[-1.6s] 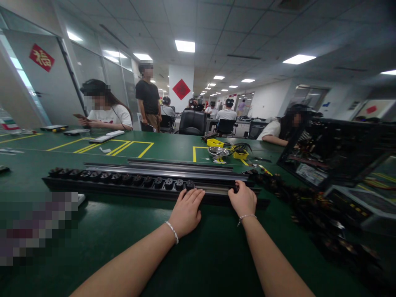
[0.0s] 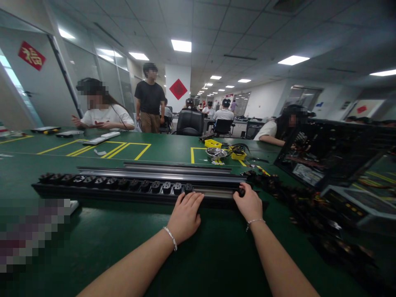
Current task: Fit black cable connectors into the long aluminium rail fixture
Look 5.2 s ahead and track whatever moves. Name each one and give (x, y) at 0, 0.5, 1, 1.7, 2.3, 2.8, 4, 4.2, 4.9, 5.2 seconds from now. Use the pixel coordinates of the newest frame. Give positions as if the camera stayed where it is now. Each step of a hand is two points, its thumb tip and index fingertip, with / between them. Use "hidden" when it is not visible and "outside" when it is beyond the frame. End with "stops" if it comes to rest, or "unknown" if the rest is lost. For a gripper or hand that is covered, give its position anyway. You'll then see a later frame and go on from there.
black round connector: (241, 192) (244, 192) (245, 192) (248, 192) (250, 193) (253, 192) (258, 193) stops
right hand: (238, 192)/(240, 184) (240, 193)/(242, 186) (242, 193)/(244, 186) (244, 193)/(247, 187) (246, 193)/(250, 187) (249, 193)/(252, 187) (252, 194)/(258, 189) (253, 193)/(258, 189) (255, 193)/(262, 188) (256, 193)/(262, 187)

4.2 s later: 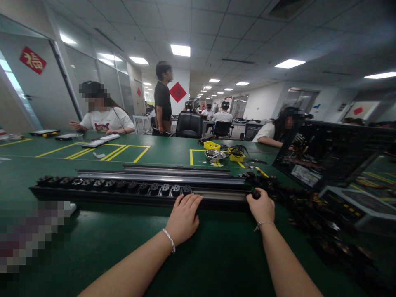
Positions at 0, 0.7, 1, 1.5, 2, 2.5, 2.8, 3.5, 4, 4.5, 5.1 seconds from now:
black round connector: (256, 195) (259, 194) (259, 194) (262, 194) (267, 195) (286, 192) (299, 196) hidden hidden hidden hidden
left hand: (195, 215)/(204, 198) (195, 215)/(204, 198) (195, 215)/(204, 198) (195, 215)/(204, 198) (195, 215)/(204, 199) (195, 215)/(204, 198) (196, 215)/(204, 198) (195, 214)/(202, 198) (184, 194)/(183, 184) (187, 198)/(189, 186) (192, 199)/(188, 187)
right hand: (251, 195)/(256, 190) (254, 195)/(260, 189) (254, 195)/(260, 188) (257, 195)/(260, 190) (262, 196)/(266, 191) (283, 193)/(288, 186) (297, 199)/(298, 194) (253, 185)/(253, 176) (185, 191)/(187, 184) (189, 191)/(188, 186) (191, 192)/(192, 187)

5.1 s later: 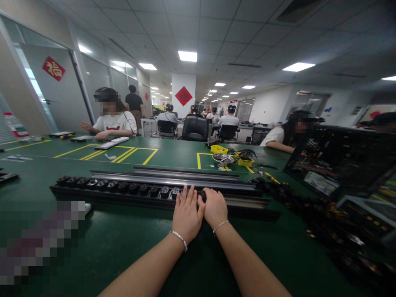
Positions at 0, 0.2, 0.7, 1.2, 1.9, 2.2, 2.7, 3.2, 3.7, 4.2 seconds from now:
black round connector: (204, 196) (205, 196) (207, 196) (207, 195) (211, 195) (211, 195) (214, 195) (216, 196) (220, 196) (220, 197)
left hand: (202, 204)/(198, 191) (201, 209)/(197, 194) (198, 223)/(200, 199) stops
right hand: (201, 196)/(202, 192) (203, 196)/(204, 191) (202, 196)/(204, 193) (204, 195)/(206, 194) (208, 196)/(211, 194) (208, 195)/(211, 195) (213, 195)/(215, 195) (215, 196)/(216, 184) (216, 197)/(221, 194) (217, 197)/(222, 191)

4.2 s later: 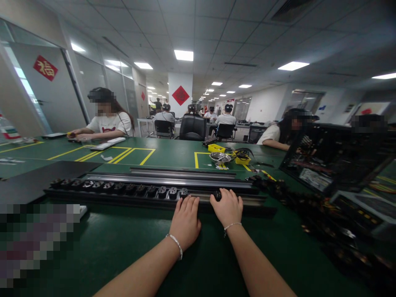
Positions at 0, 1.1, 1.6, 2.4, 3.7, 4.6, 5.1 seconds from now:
black round connector: (218, 196) (224, 195) (228, 195) (229, 196) (235, 196) (240, 196) (243, 196)
right hand: (214, 196)/(220, 190) (221, 196)/(224, 193) (225, 197)/(227, 189) (227, 197)/(227, 193) (233, 197)/(235, 190) (238, 198)/(240, 190) (240, 198)/(243, 191)

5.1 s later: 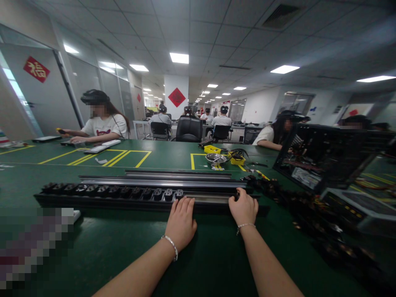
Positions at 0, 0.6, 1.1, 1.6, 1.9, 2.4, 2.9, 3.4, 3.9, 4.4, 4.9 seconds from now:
black round connector: (237, 196) (239, 195) (241, 196) (244, 196) (247, 198) (249, 198) (250, 197) (253, 197) (255, 198) (257, 197) (258, 198)
right hand: (235, 198)/(237, 190) (237, 198)/(239, 190) (238, 198)/(240, 190) (241, 198)/(245, 191) (243, 198)/(246, 192) (244, 197)/(249, 193) (247, 198)/(250, 192) (248, 198)/(255, 193) (251, 199)/(255, 194) (252, 198)/(256, 194) (254, 198)/(259, 193)

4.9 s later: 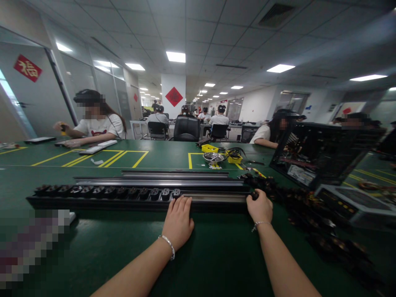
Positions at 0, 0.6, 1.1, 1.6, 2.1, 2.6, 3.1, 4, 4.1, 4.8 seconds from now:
black round connector: (255, 196) (258, 195) (258, 195) (260, 196) (264, 196) (275, 195) (270, 181) hidden hidden hidden
right hand: (251, 196)/(256, 191) (253, 195)/(256, 191) (253, 196)/(257, 191) (255, 196)/(258, 191) (259, 196)/(262, 191) (267, 193)/(273, 190) (269, 183)/(271, 180) (225, 194)/(222, 190) stops

